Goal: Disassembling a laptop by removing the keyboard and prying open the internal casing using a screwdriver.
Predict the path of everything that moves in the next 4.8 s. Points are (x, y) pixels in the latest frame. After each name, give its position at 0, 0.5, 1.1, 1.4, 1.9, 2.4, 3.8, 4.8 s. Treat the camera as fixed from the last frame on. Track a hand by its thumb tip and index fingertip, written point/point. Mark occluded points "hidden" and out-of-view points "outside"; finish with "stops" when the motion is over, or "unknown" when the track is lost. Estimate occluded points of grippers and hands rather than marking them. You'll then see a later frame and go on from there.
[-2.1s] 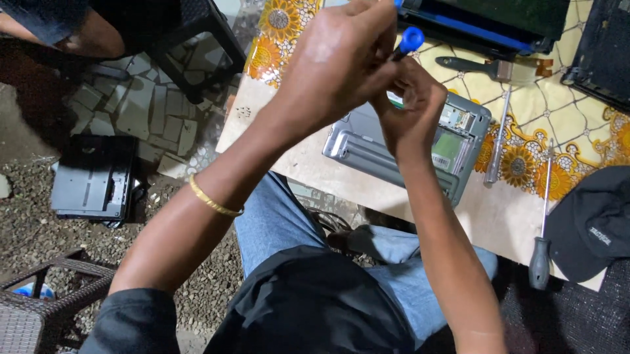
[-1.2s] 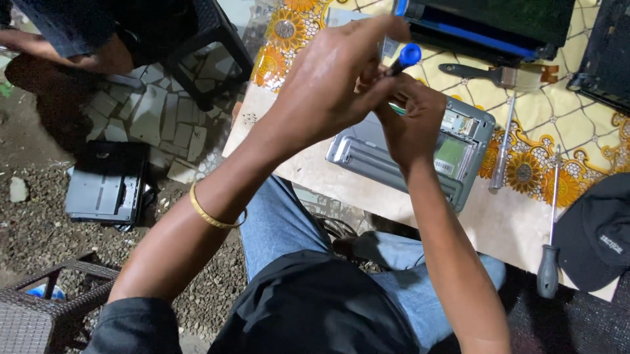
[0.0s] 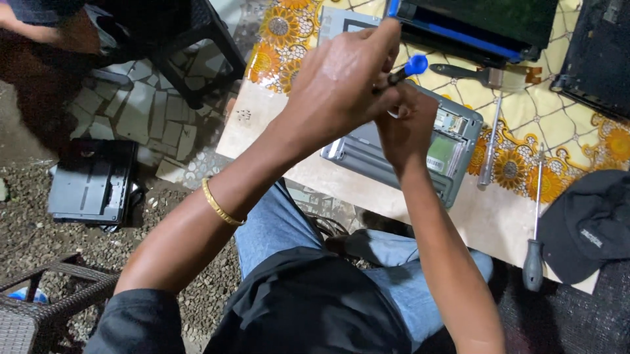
silver and brown Toshiba laptop: (404, 135) (404, 135) (404, 135) (404, 135) (404, 135) (407, 139) (412, 134) (398, 146)
black screwdriver with blue cap: (386, 84) (419, 79) (534, 176) (512, 299) (535, 314) (489, 183) (476, 173) (489, 135)
left hand: (391, 94)/(388, 56) (371, 56)/(371, 49) (332, 119)/(332, 116) (308, 70)/(303, 70) (271, 95)/(277, 92) (367, 111)/(348, 80) (355, 93)/(350, 79) (402, 208)/(406, 175)
right hand: (371, 91)/(373, 105) (400, 79)/(403, 66) (534, 176)/(536, 159) (521, 298)/(519, 285) (539, 310)/(539, 293) (463, 176)/(474, 170) (444, 170)/(467, 167) (458, 137)/(474, 133)

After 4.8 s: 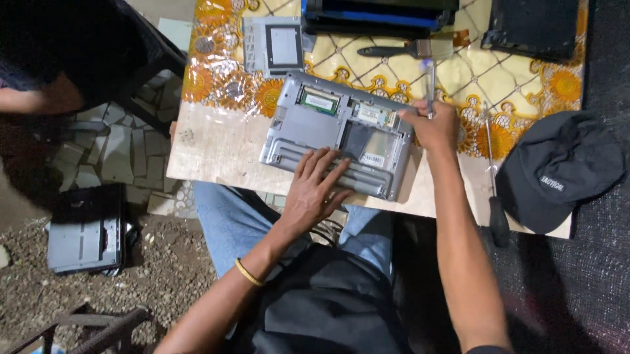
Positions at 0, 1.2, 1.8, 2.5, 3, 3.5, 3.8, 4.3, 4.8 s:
silver and brown Toshiba laptop: (341, 135) (346, 134) (347, 131) (350, 113) (338, 127) (336, 132) (333, 135) (314, 166) (303, 178)
black screwdriver with blue cap: (430, 106) (428, 160) (434, 158) (447, 154) (433, 183) (430, 186) (428, 194) (420, 211) (420, 226)
left hand: (355, 193)/(351, 161) (354, 195)/(353, 163) (352, 194)/(353, 165) (347, 176)/(348, 155) (330, 191)/(329, 169) (327, 201)/(330, 194) (352, 212)/(343, 189) (355, 209)/(338, 199) (342, 230)/(328, 211)
right hand: (402, 114)/(417, 107) (400, 164)/(414, 159) (402, 158)/(416, 157) (438, 151)/(429, 161) (419, 181)/(414, 186) (415, 190)/(413, 190) (410, 192)/(411, 196) (397, 200)/(399, 197) (394, 217)/(398, 228)

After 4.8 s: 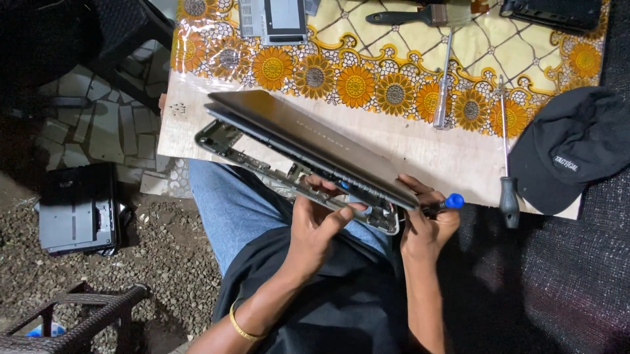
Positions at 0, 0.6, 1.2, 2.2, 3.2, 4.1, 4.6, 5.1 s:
silver and brown Toshiba laptop: (307, 155) (298, 161) (309, 157) (311, 154) (316, 150) (314, 147) (315, 148) (317, 143)
black screwdriver with blue cap: (433, 207) (423, 221) (431, 207) (431, 202) (438, 194) (436, 199) (442, 192) (451, 179)
left hand: (353, 212)/(336, 191) (338, 219)/(328, 198) (344, 210)/(331, 186) (356, 199)/(344, 171) (357, 203)/(342, 167) (366, 187)/(327, 150) (364, 186)/(324, 148) (364, 196)/(334, 167)
right hand: (406, 197)/(409, 209) (390, 206)/(399, 223) (405, 188)/(411, 201) (398, 186)/(405, 170) (407, 171)/(410, 161) (404, 183)/(407, 167) (420, 202)/(412, 171) (428, 175)/(412, 154)

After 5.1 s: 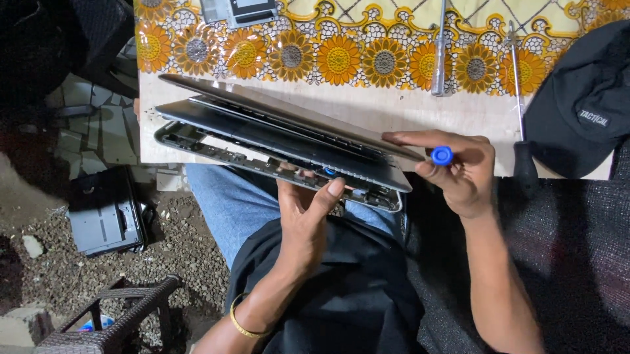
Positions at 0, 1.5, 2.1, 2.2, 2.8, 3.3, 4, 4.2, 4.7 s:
silver and brown Toshiba laptop: (285, 140) (301, 113) (303, 119) (301, 118) (300, 120) (298, 121) (293, 117) stops
black screwdriver with blue cap: (439, 163) (483, 99) (446, 157) (446, 154) (448, 170) (445, 168) (553, 190) (612, 187) (562, 151)
left hand: (344, 192)/(312, 161) (329, 184)/(308, 175) (322, 197)/(302, 172) (319, 198)/(300, 172) (317, 210)/(300, 186) (323, 214)/(305, 190) (306, 208)/(278, 225) (298, 207)/(269, 226) (293, 205)/(267, 219)
right hand: (412, 163)/(395, 138) (457, 99)/(437, 93) (409, 143)/(415, 152) (416, 134)/(419, 149) (409, 153)/(411, 159) (412, 150)/(411, 147) (537, 202)/(531, 218) outside/(586, 206) outside/(550, 164)

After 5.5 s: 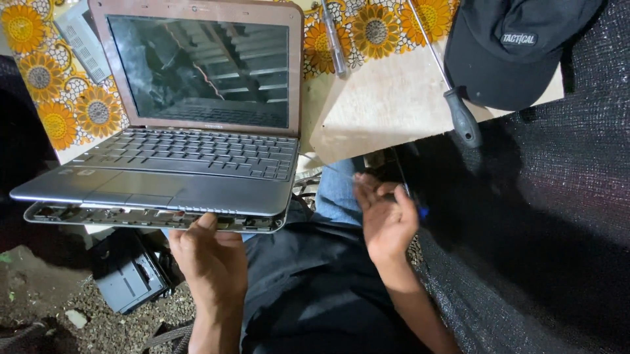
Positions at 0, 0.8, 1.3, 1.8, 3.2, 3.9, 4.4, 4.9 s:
black screwdriver with blue cap: (408, 191) (350, 90) (471, 176) (419, 184) (380, 231) (371, 238) (412, 193) (331, 283)
left hand: (208, 226)/(191, 249) (211, 237)/(193, 256) (215, 229)/(192, 254) (214, 216)/(191, 235) (217, 208)/(193, 214) (216, 208)/(194, 200) (222, 211)/(199, 199) (221, 207)/(197, 211)
right hand: (398, 189)/(380, 192) (329, 88)/(322, 114) (500, 161)/(454, 173) (421, 171)/(393, 176) (385, 245)/(377, 232) (375, 256)/(366, 238) (405, 201)/(395, 193) (311, 281)/(311, 297)

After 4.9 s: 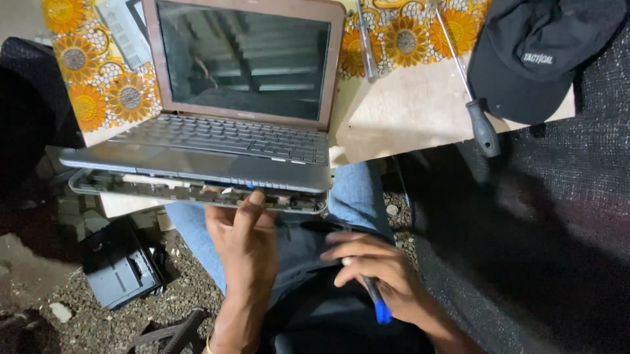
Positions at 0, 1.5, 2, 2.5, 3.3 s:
silver and brown Toshiba laptop: (228, 128) (234, 120) (232, 121) (230, 123) (227, 115)
black screwdriver with blue cap: (362, 273) (464, 180) (451, 184) (391, 239) (414, 113)
left hand: (259, 195)/(233, 198) (248, 200)/(221, 217) (251, 199)/(223, 217) (251, 199)/(222, 212) (258, 205)/(229, 179)
right hand: (343, 271)/(343, 287) (447, 190)/(437, 187) (420, 187)/(408, 190) (376, 230)/(368, 249) (371, 123)/(383, 139)

